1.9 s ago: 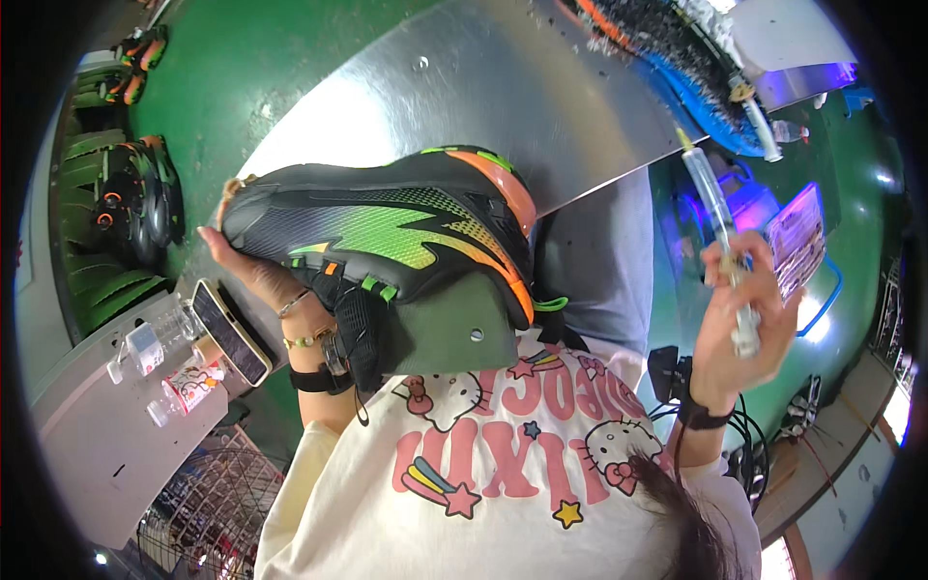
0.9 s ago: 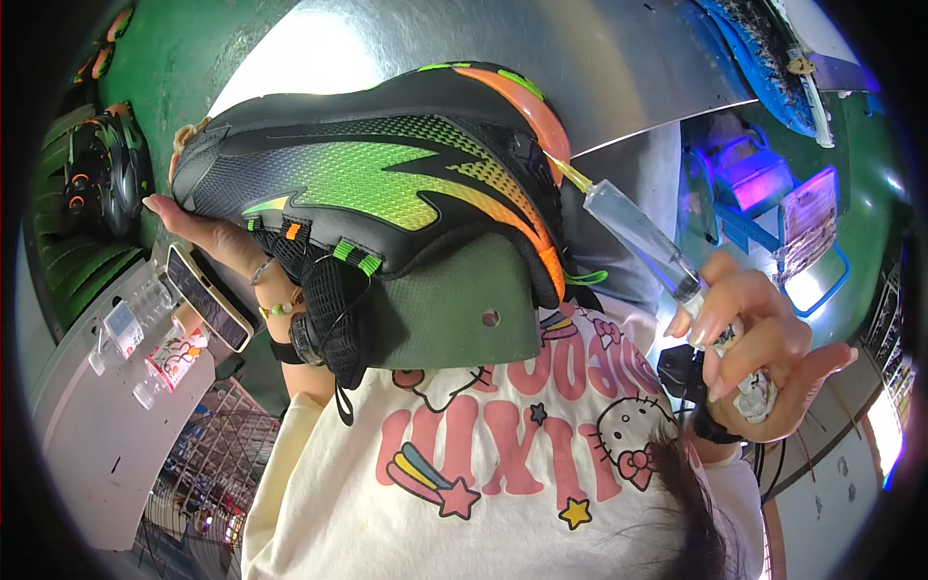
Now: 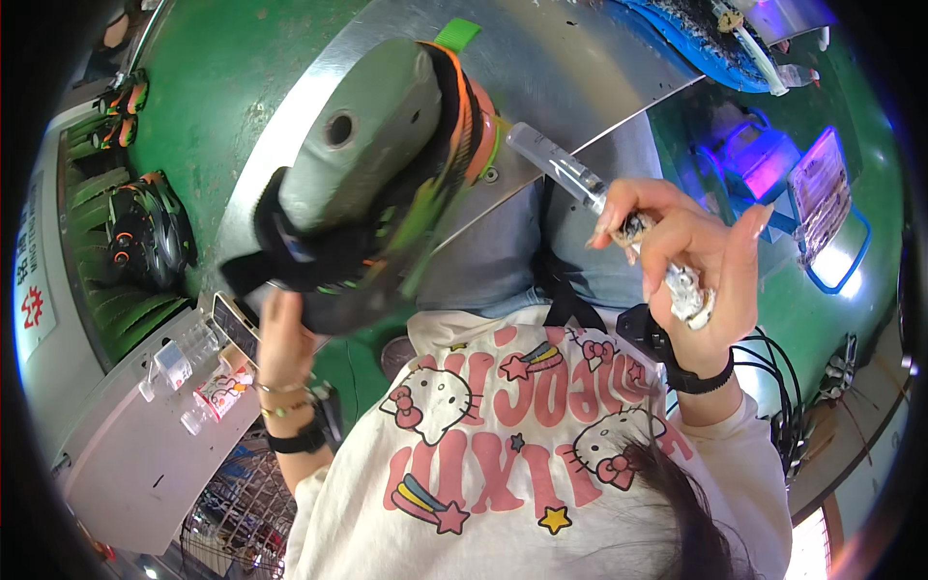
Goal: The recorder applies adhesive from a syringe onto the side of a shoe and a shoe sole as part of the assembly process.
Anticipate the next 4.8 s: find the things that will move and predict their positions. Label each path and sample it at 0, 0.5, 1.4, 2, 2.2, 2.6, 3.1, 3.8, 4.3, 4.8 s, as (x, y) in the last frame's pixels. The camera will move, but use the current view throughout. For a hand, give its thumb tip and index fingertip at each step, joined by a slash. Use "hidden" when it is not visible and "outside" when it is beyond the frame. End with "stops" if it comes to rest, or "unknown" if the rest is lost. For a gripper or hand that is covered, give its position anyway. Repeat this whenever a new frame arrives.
black and green sneaker on a last: (370, 188) (432, 226) hidden hidden hidden (482, 215) (423, 215) (371, 271) (384, 234) (462, 155)
syringe with clear adhesive: (587, 188) (594, 183) (585, 92) (563, 205) (576, 296) (658, 360) (656, 133) (590, 86) stops
syringe with black adhesive: (737, 32) (737, 32) (737, 32) (737, 32) (737, 32) (737, 32) (737, 32) (737, 32) (760, 37) (780, 88)
left hand: (292, 283)/(302, 267) (428, 379)/(465, 296) unknown
right hand: (779, 214)/(648, 289) (787, 195)/(645, 253) (720, 45)/(711, 138) (828, 187)/(692, 321) (816, 353)/(681, 384) (830, 417)/(708, 470) (713, 266)/(675, 224) (743, 96)/(742, 59) (763, 115)/(773, 83) (799, 160)/(774, 132)

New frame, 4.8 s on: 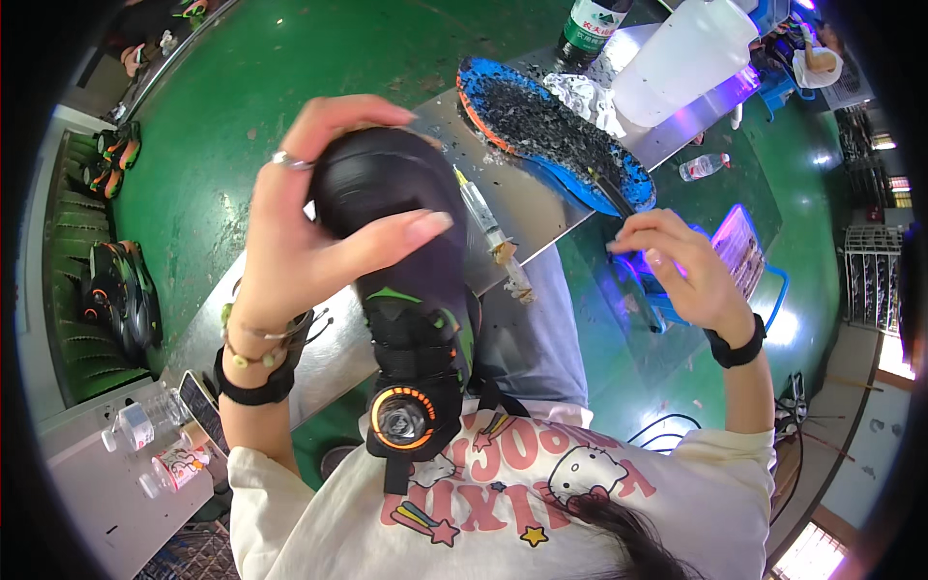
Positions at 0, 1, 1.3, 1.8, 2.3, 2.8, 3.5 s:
black and green sneaker on a last: (406, 297) (436, 249) (413, 239) (395, 255) (395, 262) (384, 282) (375, 281)
syringe with black adhesive: (626, 210) (611, 208) (570, 214) (517, 244) (508, 281) (524, 310) (531, 317)
left hand: (430, 216)/(397, 117) (483, 211)/(486, 102) (423, 166)/(414, 83) (359, 122)/(366, 80) (353, 130)/(357, 76) (336, 108)/(337, 77) (313, 105)/(331, 85)
right hand: (648, 257)/(631, 242) (808, 260)/(702, 368) (745, 239)/(672, 334) (670, 261)/(596, 342) (649, 293)/(583, 369) (658, 317)/(594, 389) (651, 339)/(594, 397)

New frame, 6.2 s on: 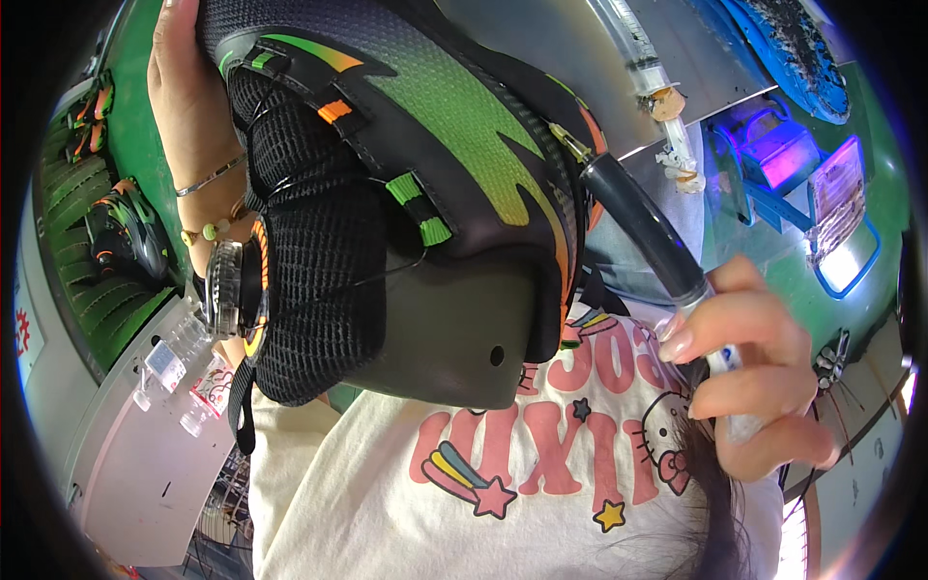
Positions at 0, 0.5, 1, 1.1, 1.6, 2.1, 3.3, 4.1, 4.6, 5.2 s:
black and green sneaker on a last: hidden hidden (384, 149) (365, 138) (381, 127) (401, 182) (509, 135) (514, 134) (511, 59) (245, 15)
syringe with black adhesive: (660, 254) (694, 247) (650, 39) (601, 4) hidden (865, 149) (743, 288) (791, 357) (844, 307) hidden
right hand: (851, 454)/(705, 415) (823, 519)/(709, 426) (646, 329)/(581, 132) (569, 294)/(531, 106) (870, 228)/(798, 110) unknown

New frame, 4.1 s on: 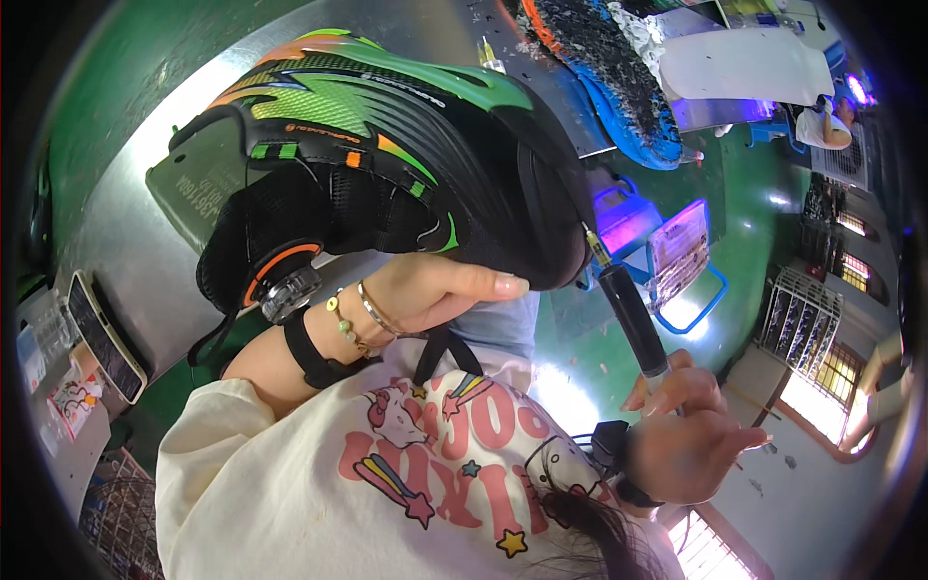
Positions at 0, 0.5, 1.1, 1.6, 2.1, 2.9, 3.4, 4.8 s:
black and green sneaker on a last: (392, 167) (411, 104) (279, 10) hidden hidden hidden hidden hidden
black and green sneaker on a last: hidden hidden hidden hidden hidden hidden (281, 248) (465, 98)
syringe with black adhesive: (635, 322) (667, 253) (746, 240) (705, 196) (685, 150) (680, 154) (685, 154) (699, 154)
left hand: (503, 283)/(535, 243) (584, 165)/(592, 138) (409, 36)/(416, 47) unknown
right hand: (769, 430)/(644, 454) (780, 440)/(629, 396) (770, 387)/(665, 319) (674, 284)/(637, 276) (733, 202)/(661, 197) (737, 211)/(661, 224) (732, 197)/(671, 205) (856, 298)/(740, 353)

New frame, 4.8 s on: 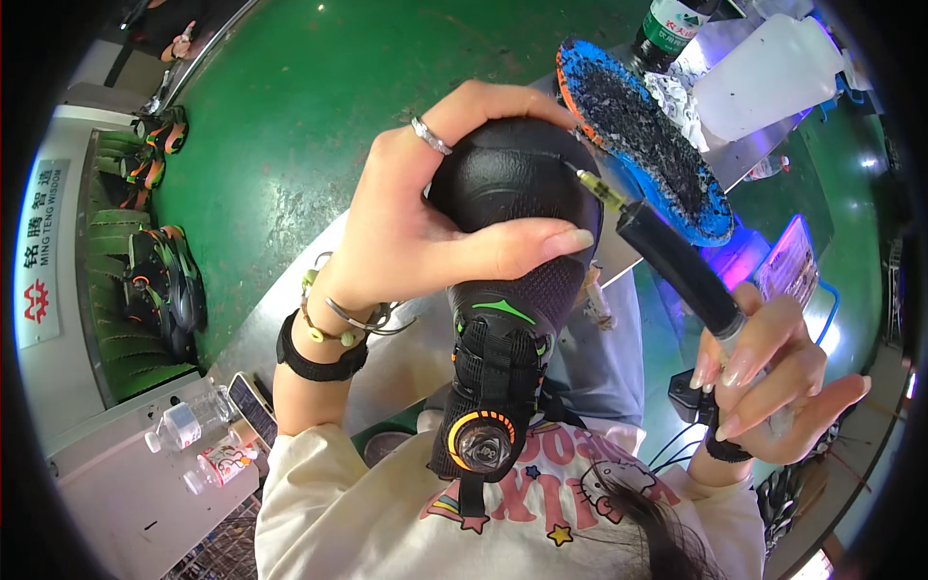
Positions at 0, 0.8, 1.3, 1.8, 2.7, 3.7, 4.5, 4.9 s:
black and green sneaker on a last: (505, 290) (441, 277) (431, 282) (431, 286) (430, 289) (363, 263) (501, 287) (503, 279)
syringe with black adhesive: (689, 278) (584, 276) (569, 300) (577, 326) (598, 354) (729, 251) (670, 345) (659, 332)
left hand: (554, 242)/(548, 114) (362, 103)/(396, 68) (333, 96)/(376, 67) (328, 90)/(375, 77) (349, 99)/(377, 98) (262, 284)/(279, 270) (577, 379)/(579, 326) (582, 376)/(584, 319)
right hand: (866, 372)/(731, 445) (742, 304)/(653, 388) (720, 334)/(629, 404) (713, 339)/(645, 408) (731, 359)/(654, 428) (800, 284)/(729, 286) (795, 399)/(702, 438) (784, 373)/(697, 419)

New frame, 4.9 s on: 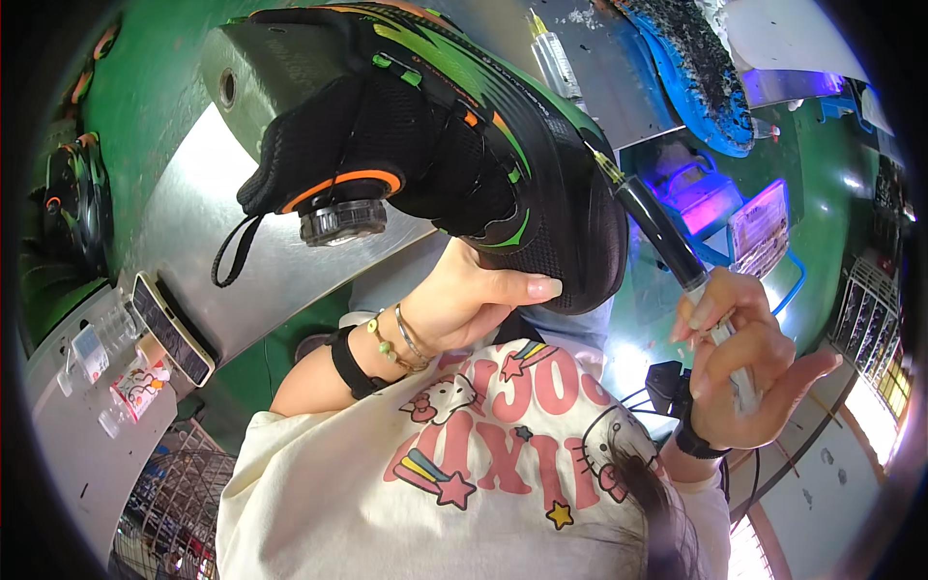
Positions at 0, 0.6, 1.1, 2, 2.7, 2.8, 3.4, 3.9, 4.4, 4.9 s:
black and green sneaker on a last: (442, 145) (440, 147) (483, 82) (364, 163) (320, 204) (319, 205) (324, 219) (330, 225) (339, 226) (339, 218)
syringe with clear adhesive: (555, 65) (555, 65) (555, 65) (555, 65) (555, 65) (555, 65) (713, 135) (687, 190) (585, 239) (587, 250)
syringe with black adhesive: (670, 246) (699, 313) (752, 268) (755, 79) (726, 70) stops
left hand: (541, 292)/(552, 210) (549, 272)/(563, 224) (627, 143)/(639, 129) (364, 321)/(393, 278) (149, 206)/(182, 169) (154, 209)/(184, 170) (151, 229)/(178, 186) (150, 232)/(177, 185) (150, 239)/(154, 205) (171, 234)/(140, 222)
right hand: (834, 356)/(707, 387) (837, 422)/(711, 461) (844, 451)/(718, 424) (730, 118)/(737, 95) (585, 193)/(602, 114) (536, 224)/(540, 142) (747, 183)/(685, 174) (787, 276)/(664, 258) (821, 341)/(646, 396) (824, 330)/(664, 395)

